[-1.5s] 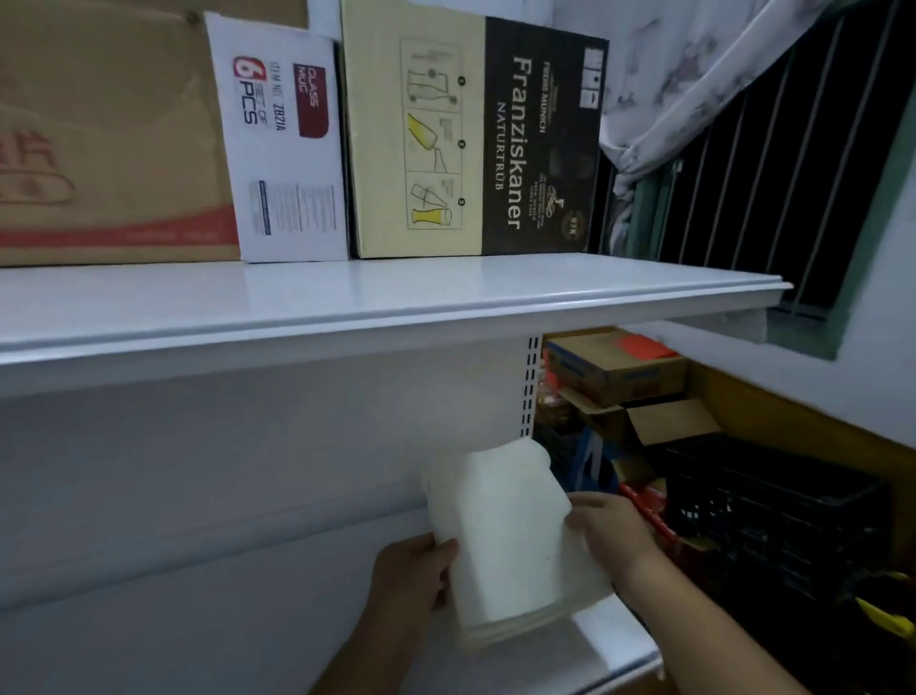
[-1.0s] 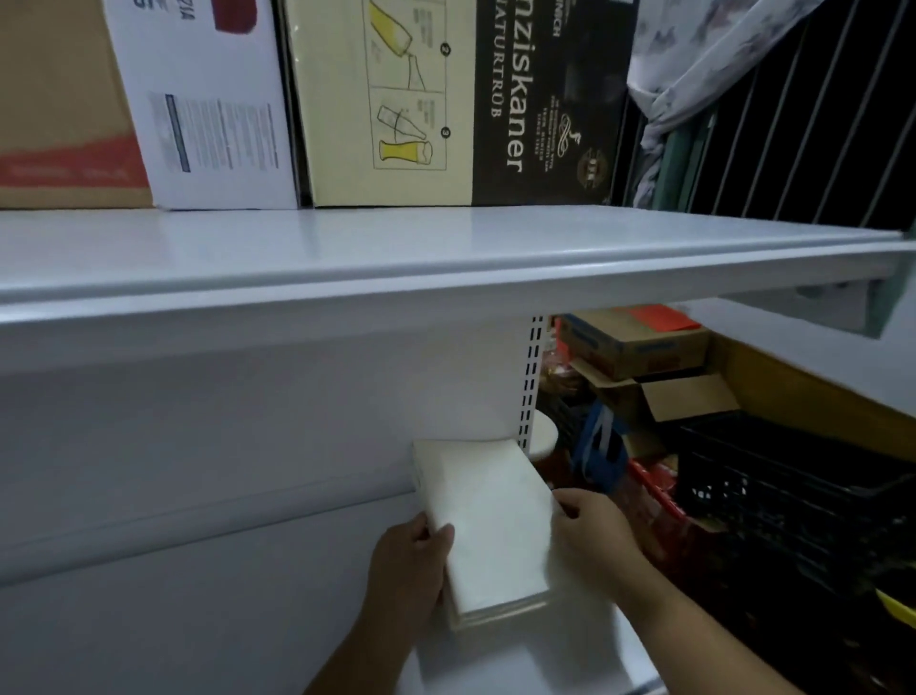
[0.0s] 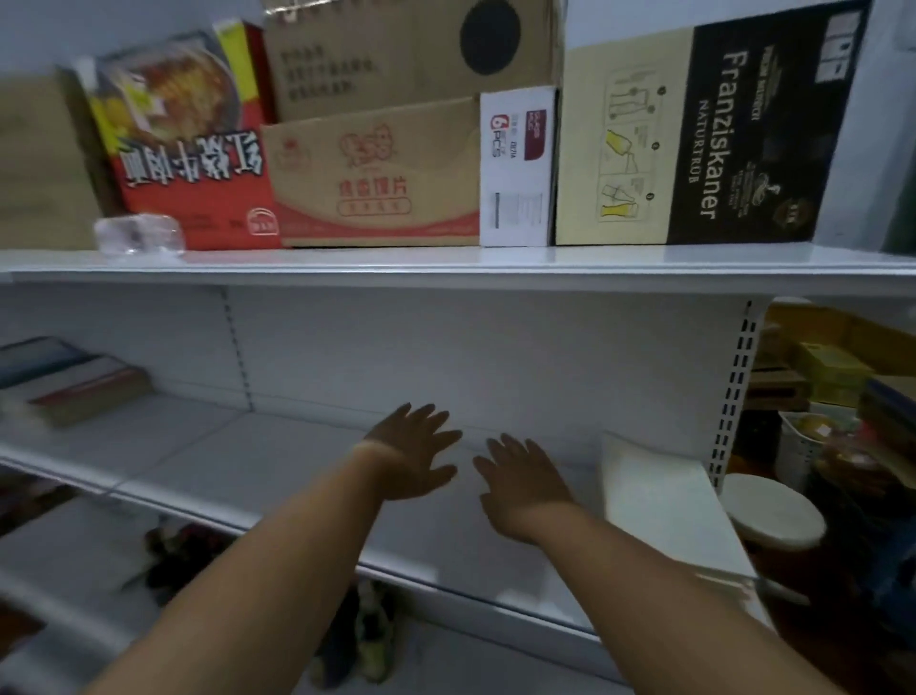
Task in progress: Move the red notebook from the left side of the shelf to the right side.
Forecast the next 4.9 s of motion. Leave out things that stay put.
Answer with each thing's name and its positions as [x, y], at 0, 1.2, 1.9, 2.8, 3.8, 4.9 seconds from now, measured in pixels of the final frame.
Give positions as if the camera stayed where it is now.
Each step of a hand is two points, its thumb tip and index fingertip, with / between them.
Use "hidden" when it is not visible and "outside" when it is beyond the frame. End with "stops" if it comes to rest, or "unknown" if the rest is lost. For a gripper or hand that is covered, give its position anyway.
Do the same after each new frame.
red and white notebook bundle: [74, 383] [74, 383] [74, 383] [74, 383] [64, 363] [23, 368]
left hand: [459, 461]/[464, 417] outside outside outside outside/[19, 364] outside
right hand: [482, 484]/[474, 445] [2, 494]/outside outside [35, 387]/[64, 395] [34, 369]/[34, 365] [62, 358]/[58, 357]

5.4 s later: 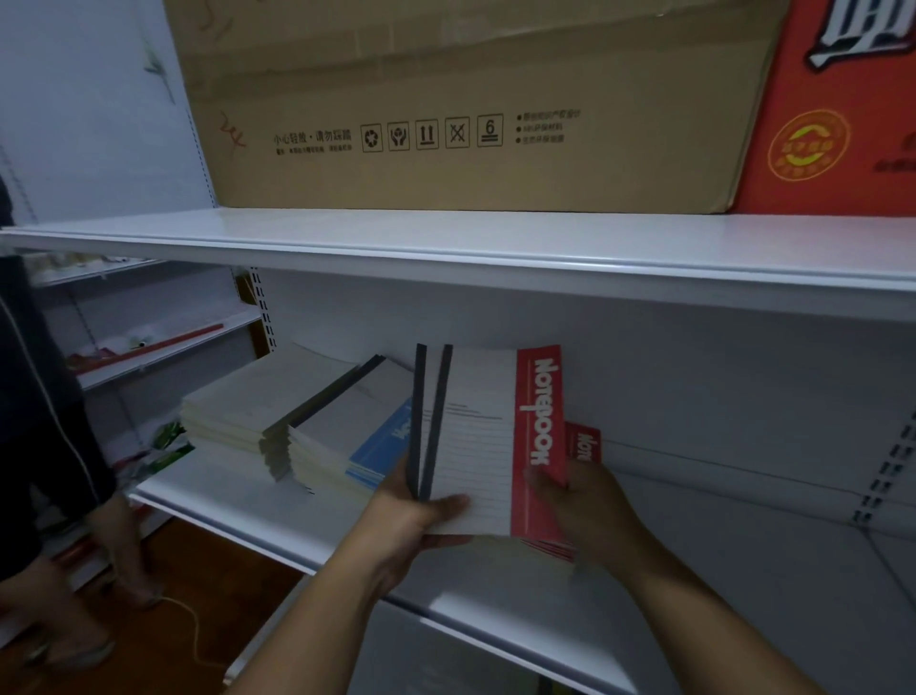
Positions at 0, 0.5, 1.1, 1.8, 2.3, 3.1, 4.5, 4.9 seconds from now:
red and white notebook bundle: [490, 441] [450, 445] [489, 450] [514, 480] outside hidden outside outside
left hand: [473, 506]/[457, 452] [434, 512]/[422, 451] [442, 502]/[429, 457] [503, 548]/[508, 505] [897, 674]/[877, 623] outside outside outside
right hand: [528, 466]/[518, 463] [580, 488]/[600, 526] [564, 463]/[552, 461] [572, 497]/[555, 484] outside unknown

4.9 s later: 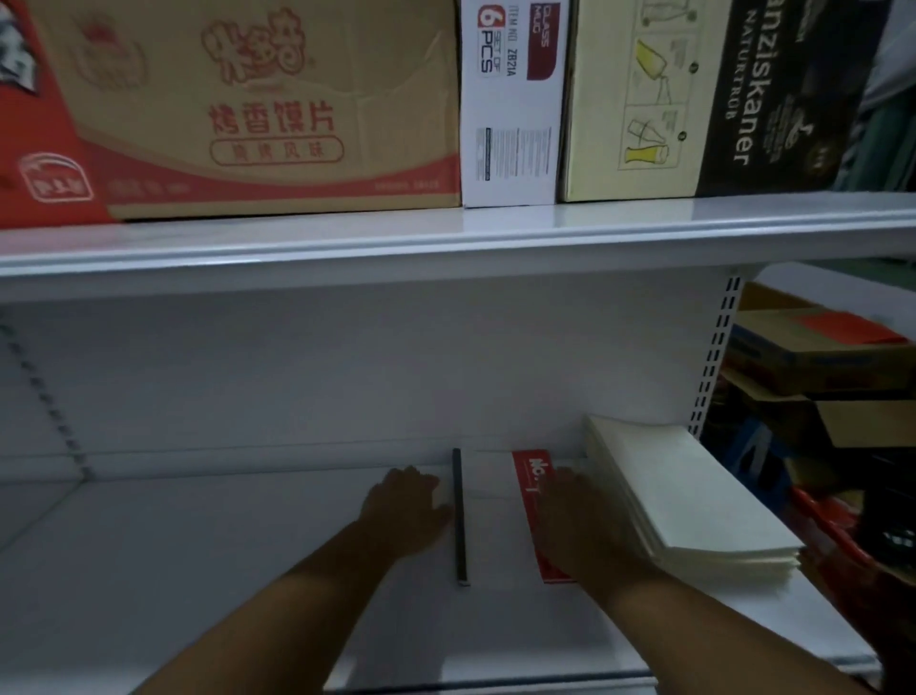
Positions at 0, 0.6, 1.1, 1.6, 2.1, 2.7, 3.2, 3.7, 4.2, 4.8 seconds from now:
red and white notebook bundle: [510, 516] [529, 499] stops
left hand: [450, 503]/[433, 480] [109, 573]/[127, 500] outside outside outside outside outside outside outside outside
right hand: [540, 506]/[544, 474] [150, 603]/[146, 532] outside outside outside outside outside outside outside outside

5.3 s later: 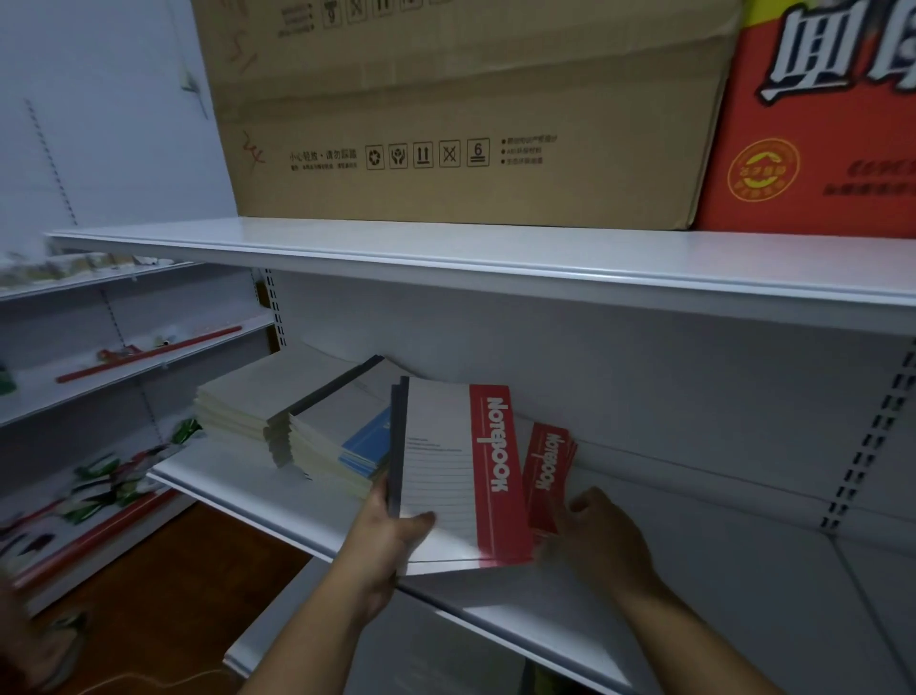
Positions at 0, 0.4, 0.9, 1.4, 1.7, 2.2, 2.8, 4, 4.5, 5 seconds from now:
red and white notebook bundle: [455, 473] [442, 472] [474, 456] [463, 468] [486, 489] [700, 616] hidden outside outside outside
left hand: [438, 519]/[423, 464] [421, 514]/[409, 464] [432, 491]/[417, 454] [448, 507]/[438, 463] [476, 525]/[469, 479] [665, 657]/[656, 591] outside outside outside outside
right hand: [550, 486]/[566, 519] [556, 494]/[566, 546] [547, 476]/[532, 478] [509, 477]/[497, 458] [525, 477]/[507, 500] [770, 646]/[749, 607] unknown

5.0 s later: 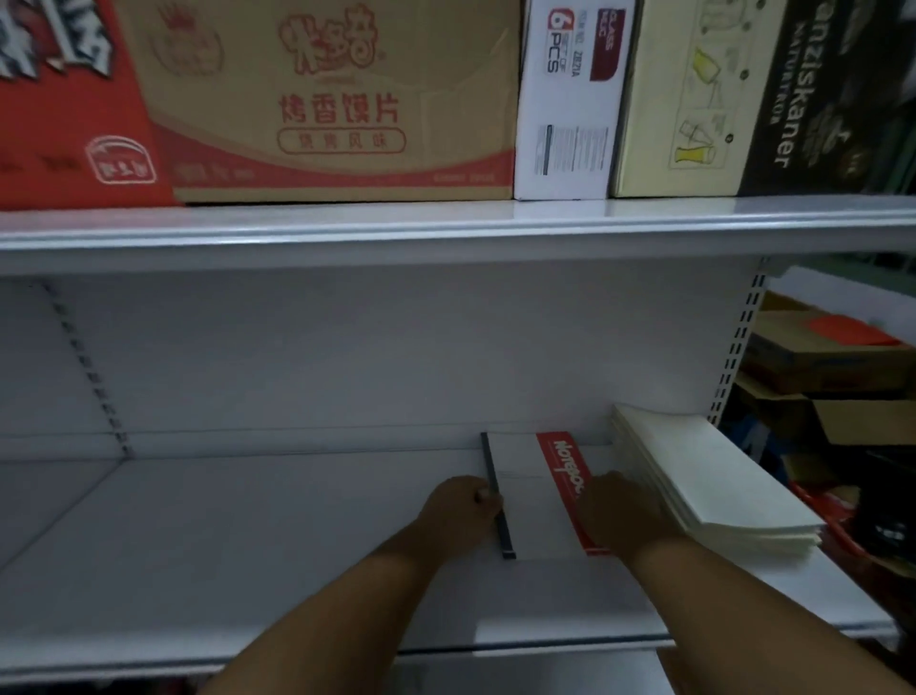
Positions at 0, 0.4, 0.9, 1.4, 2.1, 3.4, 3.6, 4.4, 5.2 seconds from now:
red and white notebook bundle: [541, 494] [523, 477] stops
left hand: [498, 496]/[499, 512] [269, 520]/[275, 454] outside outside outside outside outside outside outside
right hand: [587, 495]/[599, 502] [322, 531]/[336, 481] outside outside outside outside outside outside outside

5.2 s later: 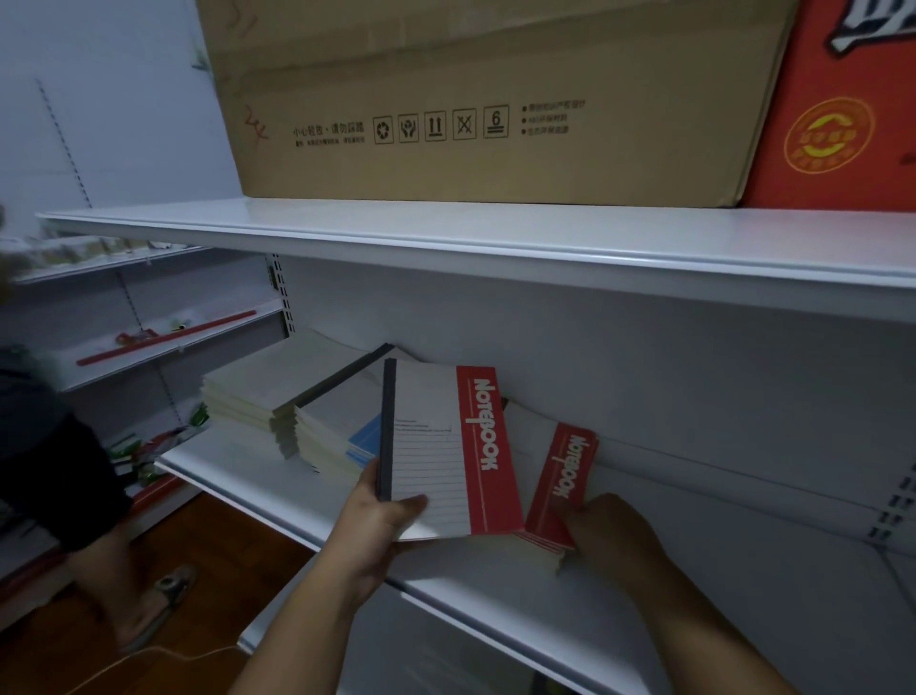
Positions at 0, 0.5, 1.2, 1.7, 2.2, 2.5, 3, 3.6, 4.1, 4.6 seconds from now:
red and white notebook bundle: [447, 449] [486, 436] [534, 461] [759, 577] outside hidden hidden outside outside outside
left hand: [429, 503]/[411, 450] [435, 484]/[417, 442] [514, 522]/[509, 460] [733, 659]/[719, 573] outside unknown
right hand: [556, 490]/[571, 537] [618, 422]/[606, 425] [597, 480]/[566, 473] [859, 648]/[826, 590] unknown

